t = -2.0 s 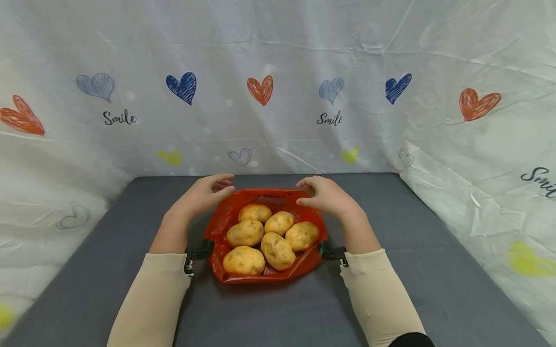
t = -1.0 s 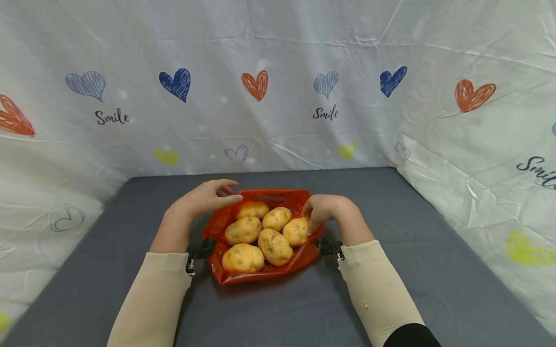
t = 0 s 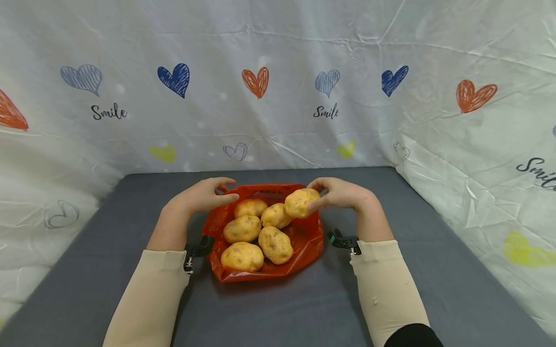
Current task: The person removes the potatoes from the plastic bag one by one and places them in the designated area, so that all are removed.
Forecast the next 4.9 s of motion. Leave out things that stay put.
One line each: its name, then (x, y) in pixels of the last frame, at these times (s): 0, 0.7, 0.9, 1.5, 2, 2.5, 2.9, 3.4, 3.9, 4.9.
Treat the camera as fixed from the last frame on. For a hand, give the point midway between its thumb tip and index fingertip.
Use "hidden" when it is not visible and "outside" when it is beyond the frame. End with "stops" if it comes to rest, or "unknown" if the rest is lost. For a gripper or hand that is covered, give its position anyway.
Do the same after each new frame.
yellow potato: (302, 202) (316, 184) (319, 187) (325, 192) (323, 200) stops
right hand: (304, 200) (322, 187) (324, 187) (331, 194) (327, 199) (326, 195) (328, 193) (315, 182) (289, 199) (280, 210)

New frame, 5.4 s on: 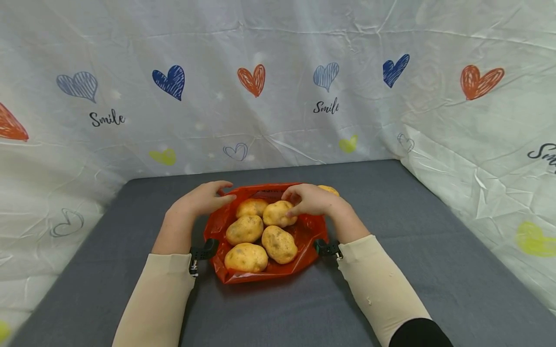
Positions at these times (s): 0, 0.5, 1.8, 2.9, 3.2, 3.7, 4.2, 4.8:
yellow potato: (280, 213) (287, 206) (330, 184) (355, 191) stops
right hand: (281, 209) (289, 202) (337, 177) (360, 184) (358, 185) (357, 183) (339, 173) (347, 180)

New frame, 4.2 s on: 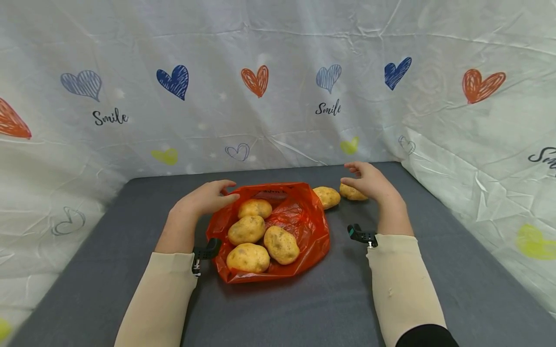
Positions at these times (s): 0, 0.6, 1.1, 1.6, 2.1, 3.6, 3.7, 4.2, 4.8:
yellow potato with dark spots: (281, 245) (281, 245) (281, 245) (281, 245) (281, 245) (281, 245) (280, 244) (282, 226) (315, 196)
right hand: (341, 174) (349, 181) (350, 188) (350, 189) (350, 185) (278, 238) (277, 238) (277, 222) (314, 191)

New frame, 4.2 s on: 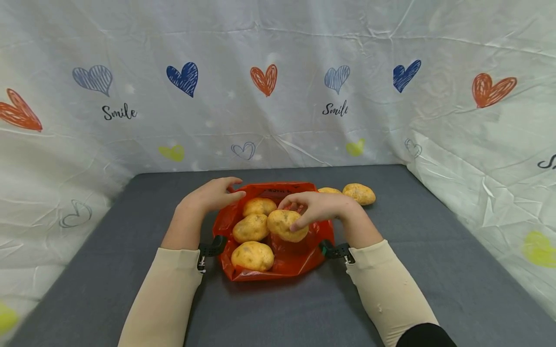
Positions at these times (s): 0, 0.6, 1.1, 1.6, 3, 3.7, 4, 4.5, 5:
yellow potato with dark spots: (288, 226) (321, 196) (349, 203) (344, 218) (334, 219) (335, 219) (336, 220) (337, 217) (340, 216)
right hand: (283, 221) (320, 191) (348, 194) (342, 209) (336, 209) (337, 209) (337, 210) (337, 207) (336, 197)

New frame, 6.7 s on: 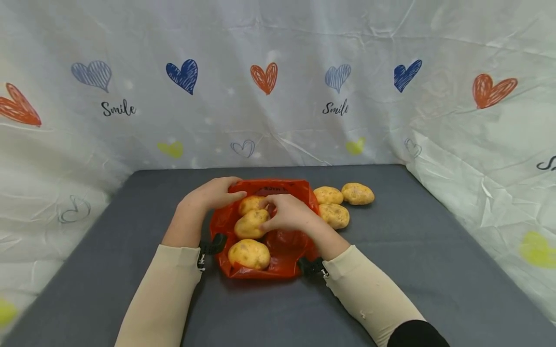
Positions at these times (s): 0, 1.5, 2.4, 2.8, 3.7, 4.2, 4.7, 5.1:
yellow potato: (252, 224) (363, 198) (372, 213) stops
right hand: (258, 220) (369, 197) (377, 208) (374, 207) (376, 204) (348, 197) (279, 221) (251, 254)

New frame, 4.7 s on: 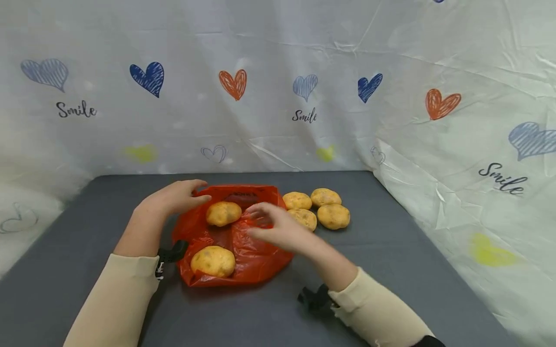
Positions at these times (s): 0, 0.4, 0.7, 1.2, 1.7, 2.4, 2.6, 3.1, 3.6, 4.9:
yellow potato: (213, 261) (210, 262) (215, 261) (253, 232) (291, 223) (306, 239) (305, 240) (303, 245) stops
right hand: (245, 225) (216, 259) (224, 257) (262, 230) (299, 224) (315, 238) (316, 239) (314, 245) (307, 246) (215, 214)

